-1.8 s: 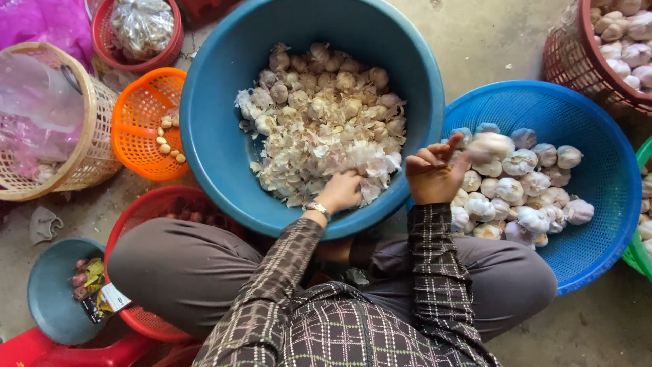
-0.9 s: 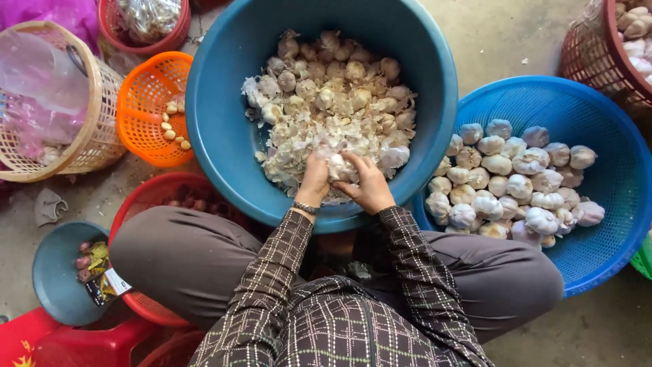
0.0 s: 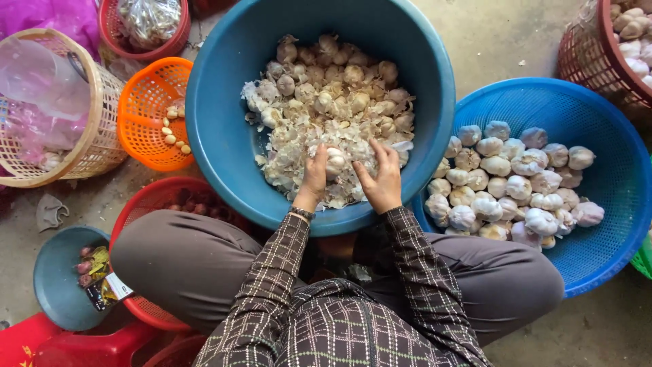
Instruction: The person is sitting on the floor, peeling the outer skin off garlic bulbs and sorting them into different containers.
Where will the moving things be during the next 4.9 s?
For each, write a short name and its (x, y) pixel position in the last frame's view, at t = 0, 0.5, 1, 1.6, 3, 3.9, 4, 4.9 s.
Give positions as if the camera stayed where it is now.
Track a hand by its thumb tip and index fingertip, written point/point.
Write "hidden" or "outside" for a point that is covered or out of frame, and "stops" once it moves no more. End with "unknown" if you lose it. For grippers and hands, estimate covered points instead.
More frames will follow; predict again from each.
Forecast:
white garlic bulb: (333, 161) (341, 167) (350, 168) (354, 161) (479, 140) stops
white garlic bulb: hidden hidden hidden hidden (356, 158) (357, 160) (358, 157) (486, 185)
left hand: (322, 143)/(336, 152) (340, 158)/(350, 160) (343, 150)/(352, 169) (354, 159)/(361, 143) (350, 142)/(359, 142) (342, 142)/(358, 150) (347, 142)/(361, 156) (354, 199)/(349, 184)
right hand: (353, 163)/(371, 137) (327, 186)/(347, 150) (332, 182)/(347, 149) (367, 155)/(350, 161) (354, 174)/(364, 148) (356, 170)/(367, 149) (353, 173)/(365, 150) (446, 150)/(416, 143)

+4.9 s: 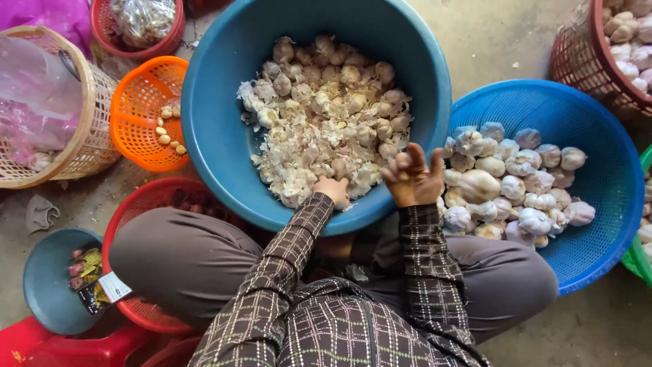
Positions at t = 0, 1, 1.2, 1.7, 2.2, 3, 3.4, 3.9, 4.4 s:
white garlic bulb: hidden (362, 154) (362, 159) (374, 154) (547, 82) hidden hidden hidden hidden
white garlic bulb: hidden hidden hidden hidden hidden (324, 136) (353, 155) (359, 152) (360, 156)
left hand: (349, 200)/(344, 185) (337, 162)/(339, 138) (348, 157)/(355, 140) (340, 154)/(340, 151) (275, 132)/(269, 115) (320, 130)/(321, 139) (321, 156)/(322, 135) (338, 152)/(343, 158) (353, 151)/(356, 141)
right hand: (441, 151)/(412, 144) (369, 159)/(372, 138) (385, 150)/(362, 148) (396, 141)/(370, 148) (563, 98)/(554, 101) (355, 160)/(357, 147) (360, 158)/(359, 145) (374, 147)/(367, 155) (378, 144)/(363, 157)

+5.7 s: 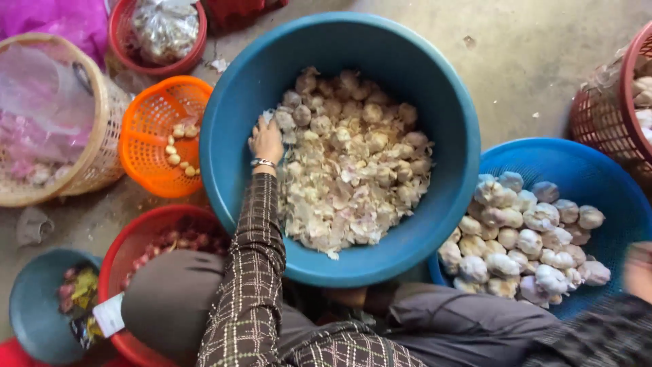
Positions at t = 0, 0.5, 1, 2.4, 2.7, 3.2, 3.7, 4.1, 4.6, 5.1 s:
white garlic bulb: hidden (622, 224) (570, 195) hidden hidden hidden hidden hidden hidden hidden
white garlic bulb: hidden hidden (336, 192) (383, 218) (389, 221) (378, 218) (376, 223) (366, 221) (370, 226) (375, 216)
left hand: (275, 142)/(274, 125) (285, 151)/(271, 148) (321, 169)/(328, 169) (374, 216)/(378, 186) (384, 224)/(387, 191) (371, 202)/(381, 195) (377, 211)/(372, 202) (354, 197)/(375, 193) (380, 211)/(366, 227) (360, 219)/(358, 216)
right hand: (627, 228)/(627, 235) (638, 234)/(612, 220) (601, 206)/(580, 205) (388, 214)/(384, 198) (383, 217)/(383, 203) (380, 220)/(379, 211) (381, 201)/(368, 200) (372, 215)/(370, 199) (365, 217)/(366, 202) (390, 209)/(377, 196)

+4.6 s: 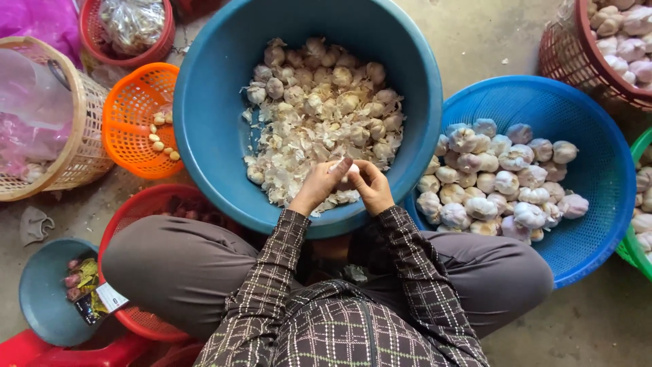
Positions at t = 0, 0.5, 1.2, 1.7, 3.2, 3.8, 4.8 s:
white garlic bulb: (346, 172) (353, 167) (356, 167) (385, 175) (443, 156) stops
white garlic bulb: (256, 174) (256, 174) (256, 174) hidden (348, 157) (345, 163) (355, 170)
left hand: (357, 162)/(349, 182) (345, 179)/(343, 178) (335, 176)/(336, 165) (272, 174)/(267, 180) (338, 150)/(330, 149) (338, 150)/(344, 150) (350, 173)/(356, 154)
right hand: (347, 173)/(347, 161) (369, 163)/(357, 153) (368, 159)/(360, 148) (397, 153)/(372, 156) (349, 168)/(357, 149) (366, 161)/(355, 153) (364, 154)/(358, 154)

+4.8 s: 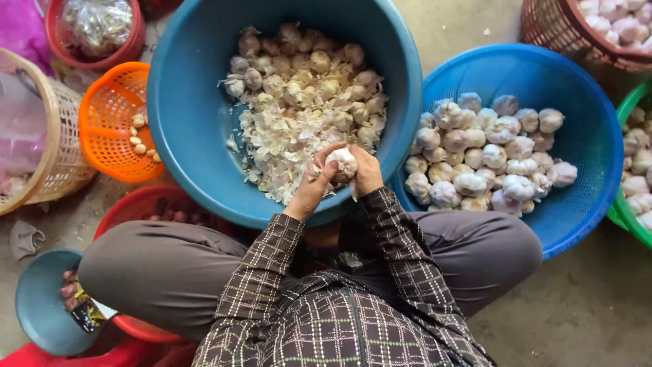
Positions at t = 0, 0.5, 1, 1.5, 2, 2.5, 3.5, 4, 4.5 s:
white garlic bulb: (428, 139) (428, 139) (428, 139) (428, 139) (428, 139) (428, 139) (437, 129) hidden hidden
white garlic bulb: (341, 163) (333, 156) (339, 169) (335, 159) (325, 154) (328, 168) (520, 109) stops
left hand: (336, 166)/(341, 146) (329, 154)/(321, 149) (344, 168)/(332, 158) (325, 161)/(323, 146) (323, 161)/(320, 144) (328, 150)/(332, 183) (290, 155)/(287, 154) (274, 107)/(276, 92) (281, 122)/(268, 107)
right hand: (351, 146)/(345, 146) (346, 154)/(337, 147) (355, 150)/(344, 158) (337, 163)/(339, 146) (325, 178)/(336, 147) (331, 175)/(330, 162) (428, 136)/(430, 128) (589, 67)/(578, 53) (342, 136)/(337, 128)

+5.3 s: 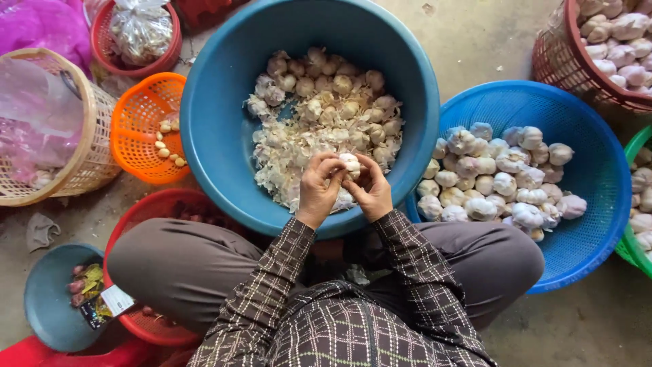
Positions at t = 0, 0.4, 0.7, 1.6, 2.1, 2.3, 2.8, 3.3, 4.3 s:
white garlic bulb: (348, 165) (351, 166) (347, 168) (371, 163) hidden hidden hidden hidden hidden
white garlic bulb: hidden hidden hidden hidden hidden (270, 141) (347, 165) (353, 182) (480, 204)
left hand: (346, 169)/(348, 166) (336, 164)/(335, 163) (329, 154)/(335, 152) (343, 154)/(346, 151) (278, 134)/(267, 118) (281, 137)/(270, 136) (341, 155)/(352, 153) (363, 189)/(359, 163) (323, 129)/(317, 104)
right hand: (341, 183)/(358, 154) (345, 178)/(356, 153) (342, 183)/(355, 154) (376, 178)/(377, 175) (373, 170)/(375, 151) (345, 174)/(345, 160) (356, 168)/(351, 162) (366, 168)/(355, 174) (420, 160)/(397, 149)

